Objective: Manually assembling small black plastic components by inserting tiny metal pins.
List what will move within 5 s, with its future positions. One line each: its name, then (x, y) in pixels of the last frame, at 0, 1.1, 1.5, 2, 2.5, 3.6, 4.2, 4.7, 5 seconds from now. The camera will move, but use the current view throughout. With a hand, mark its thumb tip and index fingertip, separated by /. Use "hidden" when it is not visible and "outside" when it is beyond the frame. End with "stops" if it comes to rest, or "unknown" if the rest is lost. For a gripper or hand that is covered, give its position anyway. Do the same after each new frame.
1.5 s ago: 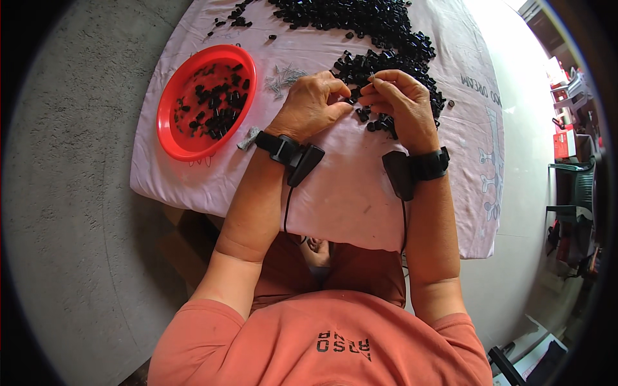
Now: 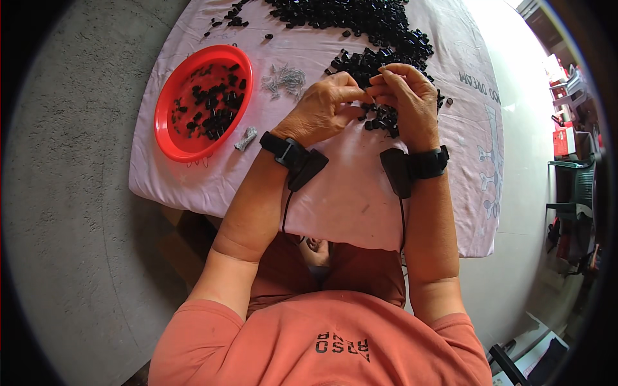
small black plastic piece with pin: (378, 73) (358, 82) (355, 83) (355, 82) (354, 84) hidden (366, 88) (367, 86) (375, 92)
small black plastic piece: hidden (354, 80) (352, 80) (352, 80) (352, 83) hidden (361, 87) (363, 86) (372, 92)
left hand: (355, 109)/(369, 99) (349, 79)/(357, 78) (348, 78)/(354, 77) (346, 77)/(350, 76) (345, 79)/(350, 79) (349, 82)/(352, 75) (365, 101)/(369, 79) (362, 98)/(364, 81) (370, 101)/(374, 86)
right hand: (387, 71)/(381, 69) (362, 85)/(357, 85) (358, 83)/(353, 84) (357, 86)/(353, 82) (356, 88)/(357, 86) (360, 83)/(358, 78) (377, 87)/(370, 81) (375, 98)/(361, 69) (379, 99)/(367, 78)

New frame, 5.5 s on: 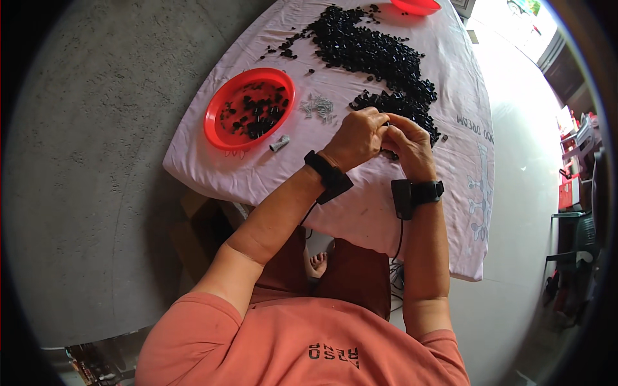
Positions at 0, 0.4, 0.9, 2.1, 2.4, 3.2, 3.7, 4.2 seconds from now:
left hand: (384, 127)/(387, 122) (382, 123)/(381, 113) (281, 95)/(277, 92) (360, 128)/(361, 124) (361, 128)/(359, 124) (386, 118)/(386, 117) (331, 117)/(330, 114) (339, 118)/(340, 117)
right hand: (390, 126)/(383, 116) (395, 124)/(390, 110) (402, 117)/(399, 105) (406, 115)/(400, 105) (409, 113)/(402, 103) (393, 125)/(388, 117) (394, 121)/(390, 116) (388, 125)/(385, 118)

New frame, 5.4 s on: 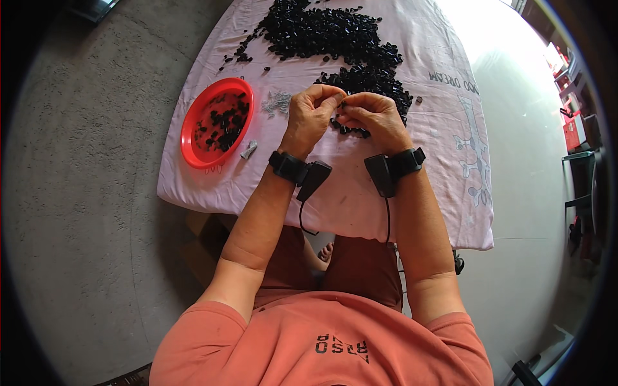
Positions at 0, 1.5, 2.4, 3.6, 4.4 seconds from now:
small black plastic buckle part: (343, 103) (361, 91) (343, 104) (338, 108) (336, 107)
tiny metal pin: (348, 95) (363, 87) (342, 101) hidden hidden
left hand: (341, 96)/(343, 96) (346, 131)/(345, 124) (327, 106)/(335, 98) stops
right hand: (347, 107)/(342, 102) (365, 90)/(360, 88) (346, 105)/(342, 106) (341, 111)/(336, 111) (339, 113)/(335, 105)

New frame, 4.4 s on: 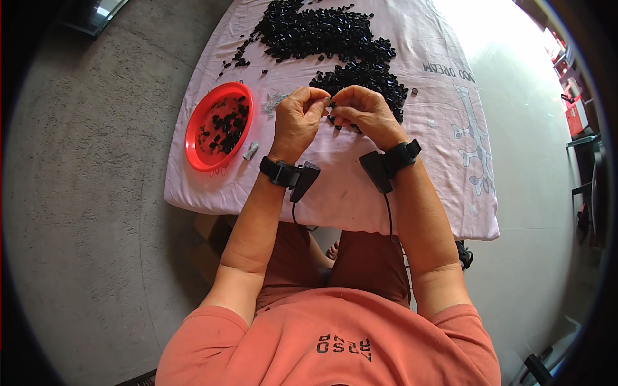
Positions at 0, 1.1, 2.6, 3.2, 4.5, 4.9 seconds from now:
left hand: (325, 100)/(327, 98) (336, 113)/(336, 95) (335, 113)/(340, 98) (335, 109)/(336, 96) stops
right hand: (336, 110)/(331, 103) (341, 103)/(334, 95) (338, 102)/(334, 103) (344, 93)/(333, 94) (338, 105)/(330, 87) (339, 102)/(333, 86)

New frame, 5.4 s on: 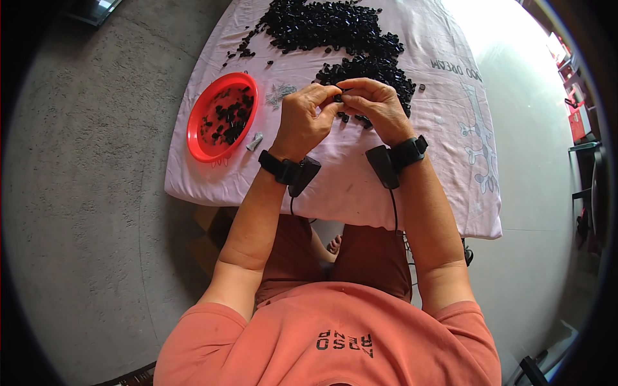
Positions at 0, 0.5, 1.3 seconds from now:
small black plastic buckle part: (339, 97) (241, 100) hidden
small black plastic cap: (337, 98) (239, 101) hidden
left hand: (338, 104)/(340, 91) (245, 106)/(238, 99) (341, 118)/(342, 113)
right hand: (346, 95)/(338, 83) (363, 80)/(357, 71) (398, 65)/(391, 62)

